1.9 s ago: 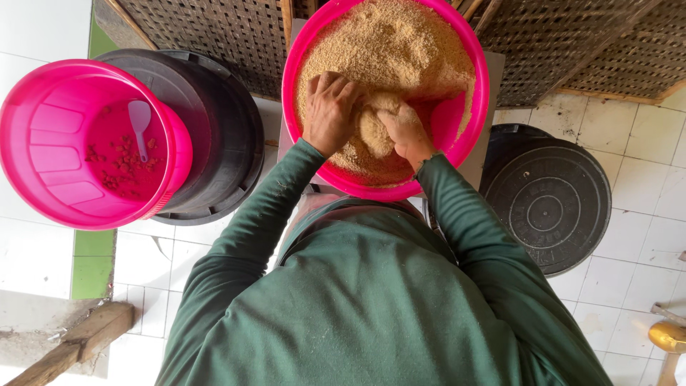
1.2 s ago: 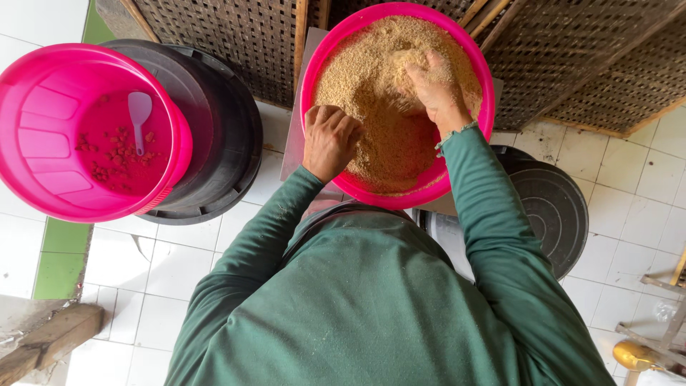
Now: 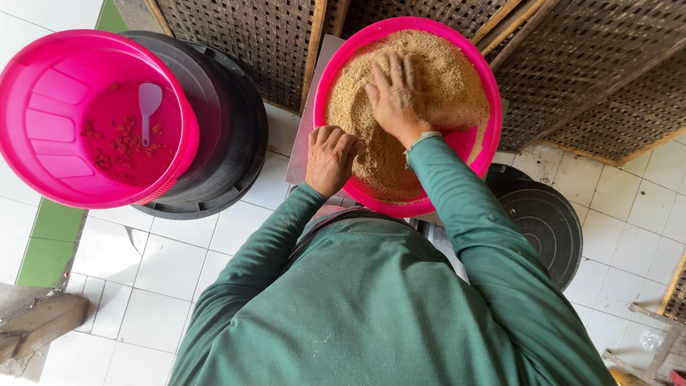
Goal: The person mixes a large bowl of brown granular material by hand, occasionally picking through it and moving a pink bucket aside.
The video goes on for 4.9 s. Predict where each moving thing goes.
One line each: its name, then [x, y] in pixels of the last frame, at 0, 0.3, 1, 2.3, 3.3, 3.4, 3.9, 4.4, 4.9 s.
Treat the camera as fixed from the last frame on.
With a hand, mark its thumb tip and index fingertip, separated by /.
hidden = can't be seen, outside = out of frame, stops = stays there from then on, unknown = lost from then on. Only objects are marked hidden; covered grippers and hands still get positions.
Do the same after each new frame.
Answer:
left hand: [362, 146]/[356, 143] [353, 145]/[347, 142] [352, 150]/[345, 147] [402, 148]/[409, 129] [301, 125]/[300, 119] [336, 121]/[335, 117] [419, 101]/[407, 94] [416, 110]/[403, 101] [391, 119]/[394, 107]
right hand: [369, 85]/[376, 59] [382, 67]/[389, 48] [344, 65]/[354, 67] [415, 139]/[413, 140] [429, 159]/[427, 160] [432, 156]/[431, 157] [454, 158]/[453, 160] [443, 154]/[444, 154] [399, 148]/[402, 145]

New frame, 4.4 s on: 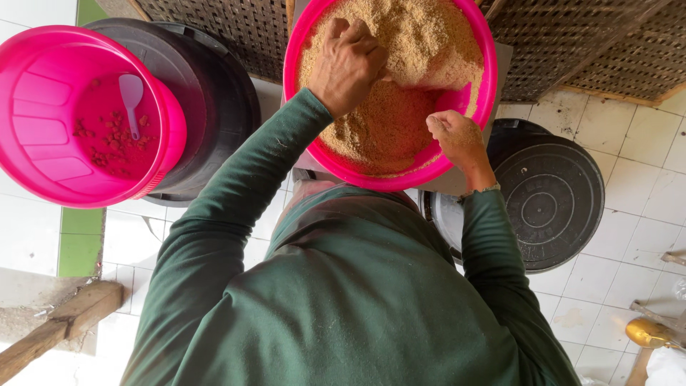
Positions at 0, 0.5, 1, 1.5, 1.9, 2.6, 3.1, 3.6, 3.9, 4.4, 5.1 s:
left hand: [393, 73]/[377, 64] [366, 86]/[368, 73] [327, 108]/[298, 79] [320, 106]/[296, 85] [324, 106]/[300, 85] [324, 103]/[303, 82] [378, 99]/[373, 84] [371, 93]/[371, 85] [374, 91]/[377, 83] [387, 97]/[389, 88] [372, 90]/[383, 77]
right hand: [430, 120]/[432, 119] [386, 117]/[390, 112] [419, 111]/[412, 94] [409, 120]/[415, 121] [413, 121]/[417, 124] [402, 105]/[399, 82] [393, 90]/[385, 81] [397, 102]/[401, 82] [389, 101]/[388, 85] [396, 91]/[394, 88] [402, 91]/[402, 86]

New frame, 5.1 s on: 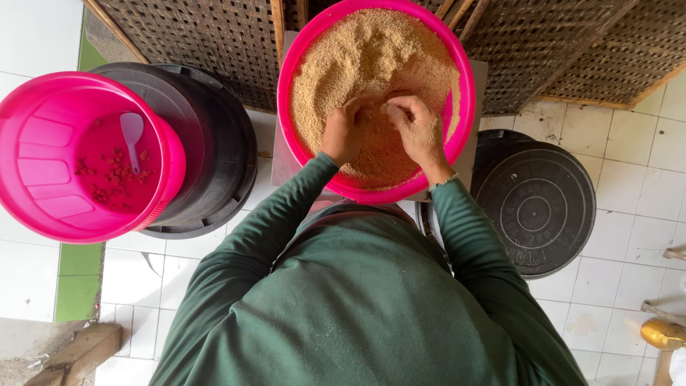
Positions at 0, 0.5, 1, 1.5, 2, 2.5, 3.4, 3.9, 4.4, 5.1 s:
small brown clump: hidden hidden hidden [387, 106] [385, 111] [379, 117] hidden hidden hidden hidden
left hand: [364, 111]/[373, 99] [388, 126]/[392, 95] [393, 127]/[396, 122] [378, 110]/[383, 102] [380, 119]/[383, 112] [375, 125]/[374, 120] [357, 117]/[358, 94] [96, 161]/[69, 161] [306, 134]/[269, 120] [302, 136]/[273, 122]
right hand: [392, 110]/[391, 106] [393, 103]/[391, 94] [395, 101]/[392, 94] [397, 114]/[398, 101] [391, 113]/[390, 110] [385, 125]/[383, 118] [408, 122]/[402, 103] [424, 133]/[423, 124] [421, 115]/[426, 105] [408, 118]/[408, 122]

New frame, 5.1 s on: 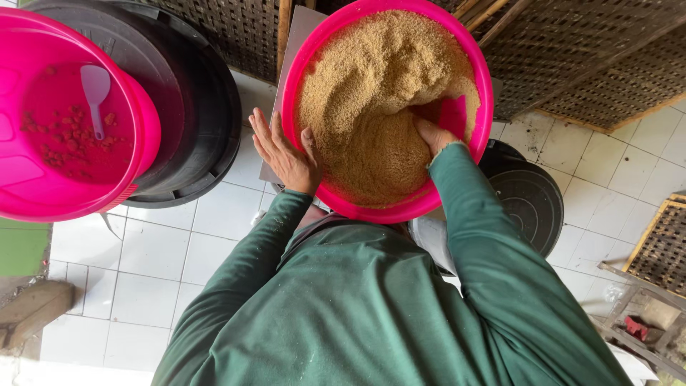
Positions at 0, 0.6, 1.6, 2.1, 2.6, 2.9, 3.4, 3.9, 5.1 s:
left hand: [305, 127]/[273, 109] [307, 128]/[278, 108] [310, 129]/[281, 108] [307, 127]/[279, 107] [310, 123]/[280, 105] [315, 124]/[286, 104] [310, 122]/[283, 101] [307, 122]/[280, 102] [303, 120]/[276, 103]
right hand: [412, 109]/[410, 112] [392, 114]/[412, 98] [420, 111]/[416, 112] [401, 127]/[392, 117] [389, 136]/[385, 117] [414, 105]/[413, 97] [405, 108]/[404, 105] [388, 127]/[392, 112] [415, 103]/[405, 99]

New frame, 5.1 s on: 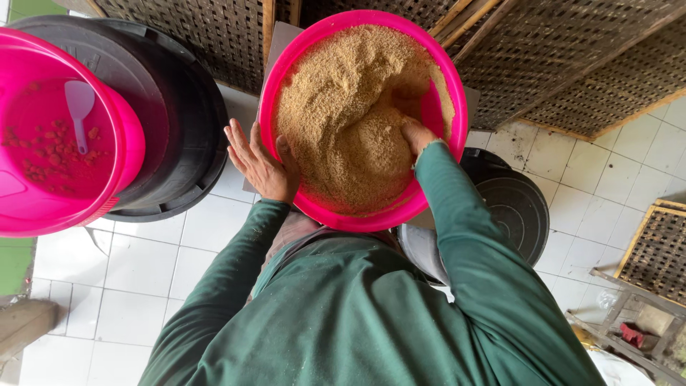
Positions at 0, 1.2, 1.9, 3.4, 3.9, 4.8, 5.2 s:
pink basin of brown granules: [362, 120] [361, 129] [367, 104] [364, 137] stops
left hand: [280, 138]/[253, 121] [287, 139]/[260, 119] [283, 132]/[258, 112] [371, 142]/[377, 126] [362, 132]/[362, 121] [361, 128]/[361, 118] [282, 125]/[277, 118]
right hand: [397, 120]/[387, 116] [360, 157]/[352, 142] [403, 86]/[399, 91] [380, 134]/[374, 125] [402, 136]/[400, 124] [388, 146]/[404, 120] [398, 145]/[401, 137]

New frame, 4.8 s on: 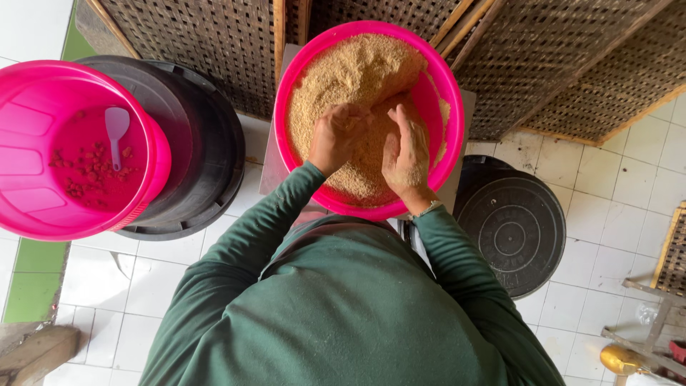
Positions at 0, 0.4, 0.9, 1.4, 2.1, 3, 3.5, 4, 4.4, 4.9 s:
pink basin of brown granules: [369, 120] [369, 120] [369, 120] [370, 107] [374, 109] [383, 125] [375, 118] [376, 122] stops
left hand: [367, 122]/[366, 113] [298, 123]/[294, 117] [112, 163]/[96, 164] [300, 153]/[275, 143] [302, 153]/[281, 141] [305, 163]/[290, 152] [306, 164]/[288, 156] [298, 157]/[282, 151] [300, 158]/[279, 151] [352, 146]/[349, 131]
right hand: [392, 137]/[403, 108] [402, 138]/[403, 132] [427, 148]/[428, 139] [404, 108]/[408, 106] [399, 123]/[399, 124] [381, 152]/[384, 132] [418, 113]/[412, 105] [407, 122]/[410, 123] [406, 128]/[398, 140] [399, 118]/[383, 122]

